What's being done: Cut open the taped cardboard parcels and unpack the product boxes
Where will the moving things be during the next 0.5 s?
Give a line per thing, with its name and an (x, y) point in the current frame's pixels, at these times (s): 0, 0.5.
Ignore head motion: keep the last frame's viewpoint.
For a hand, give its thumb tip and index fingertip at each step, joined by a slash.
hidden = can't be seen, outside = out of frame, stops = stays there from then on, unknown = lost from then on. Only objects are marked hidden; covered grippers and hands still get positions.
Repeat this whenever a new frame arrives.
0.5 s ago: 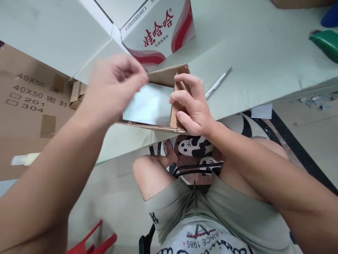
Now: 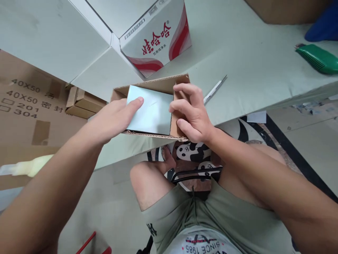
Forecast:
cardboard parcel with green print: (153, 109) (144, 111)
left hand: (144, 97)/(139, 119) (161, 116)/(155, 109)

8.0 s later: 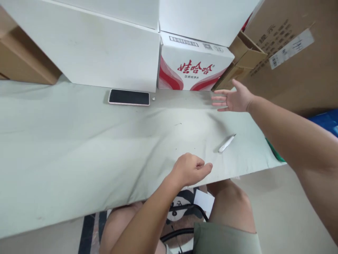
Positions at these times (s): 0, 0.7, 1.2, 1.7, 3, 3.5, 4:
plain brown cardboard parcel: (29, 58) (29, 58) (8, 46) (33, 86) (49, 113) (106, 124) (141, 130)
left hand: (210, 165)/(192, 170) (131, 179)/(106, 198) (75, 195)/(57, 213) outside/(1, 219) outside unknown
right hand: (230, 80)/(216, 94) (64, 98)/(55, 92) outside (56, 111)/(46, 85) (190, 163)/(186, 155) (190, 153)/(186, 152) (216, 140)/(214, 134)

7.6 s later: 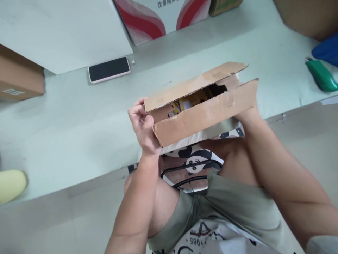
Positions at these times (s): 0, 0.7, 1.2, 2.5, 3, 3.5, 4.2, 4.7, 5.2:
plain brown cardboard parcel: (200, 106) (191, 127) (176, 120) (248, 112) (240, 114) (238, 116) (205, 122) (192, 118) (224, 123)
yellow COME ON product box: (187, 104) (187, 104) (187, 104) hidden (173, 121) (178, 123) (170, 120) (145, 114) (150, 122)
left hand: (151, 120)/(147, 113) (132, 122)/(161, 127) (78, 134)/(119, 131) unknown
right hand: (225, 91)/(232, 91) (265, 145)/(219, 126) unknown

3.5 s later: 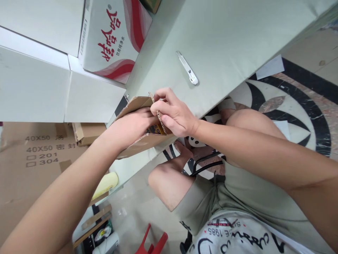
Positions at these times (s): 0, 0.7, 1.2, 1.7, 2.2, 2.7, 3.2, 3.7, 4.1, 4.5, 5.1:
plain brown cardboard parcel: (142, 128) (141, 133) (142, 129) (141, 133) (134, 129) (135, 112) (144, 105) (145, 67) (148, 67) stops
yellow COME ON product box: (154, 129) (145, 131) (132, 133) (137, 136) (120, 131) (87, 120) (85, 120) (68, 144) (129, 184) (24, 99) outside
left hand: (152, 127)/(155, 130) (134, 138)/(141, 141) (108, 148)/(114, 147) (134, 127)/(116, 120) unknown
right hand: (159, 118)/(150, 117) (156, 123)/(150, 123) (156, 119)/(155, 119) (161, 131)/(155, 133) (152, 153)/(140, 118) (151, 146)/(142, 100) (156, 122)/(140, 88) (151, 110)/(154, 68) (157, 197)/(131, 156) (33, 148)/(31, 81) outside

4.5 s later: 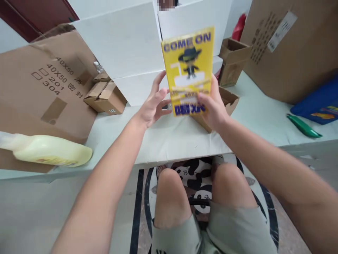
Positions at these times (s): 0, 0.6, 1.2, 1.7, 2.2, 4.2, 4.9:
plain brown cardboard parcel: (222, 107) (222, 107) (222, 107) (222, 107) (222, 107) hidden (161, 91)
yellow COME ON product box: (189, 73) (208, 38) (247, 88) (229, 83) (221, 77) hidden hidden
left hand: (172, 77)/(169, 70) (167, 67)/(169, 65) (180, 118)/(183, 122) (180, 112)/(184, 119) (178, 112)/(183, 117) (177, 112)/(181, 116) (161, 117)/(166, 120)
right hand: (195, 93)/(199, 72) (215, 49)/(205, 42) (255, 91)/(248, 93) (237, 79)/(237, 82) (227, 86)/(225, 89) unknown

